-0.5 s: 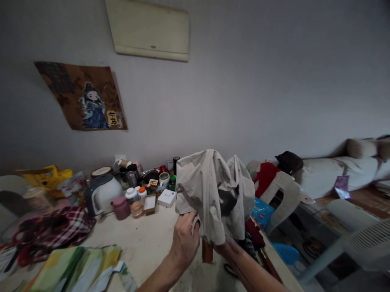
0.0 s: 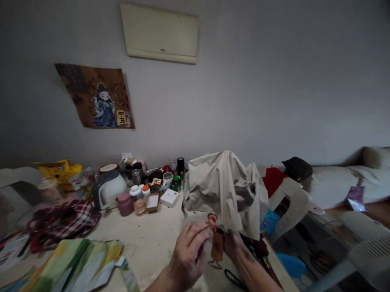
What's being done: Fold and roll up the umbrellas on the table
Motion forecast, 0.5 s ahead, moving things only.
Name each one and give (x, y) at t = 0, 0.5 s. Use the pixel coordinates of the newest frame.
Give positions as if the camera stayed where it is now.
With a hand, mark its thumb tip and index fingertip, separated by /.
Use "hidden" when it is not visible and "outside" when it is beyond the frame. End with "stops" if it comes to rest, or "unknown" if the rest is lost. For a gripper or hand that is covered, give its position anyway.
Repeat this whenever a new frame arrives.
beige umbrella with wooden handle: (220, 190) (225, 182)
left hand: (201, 240)/(212, 236) (200, 206)/(193, 199)

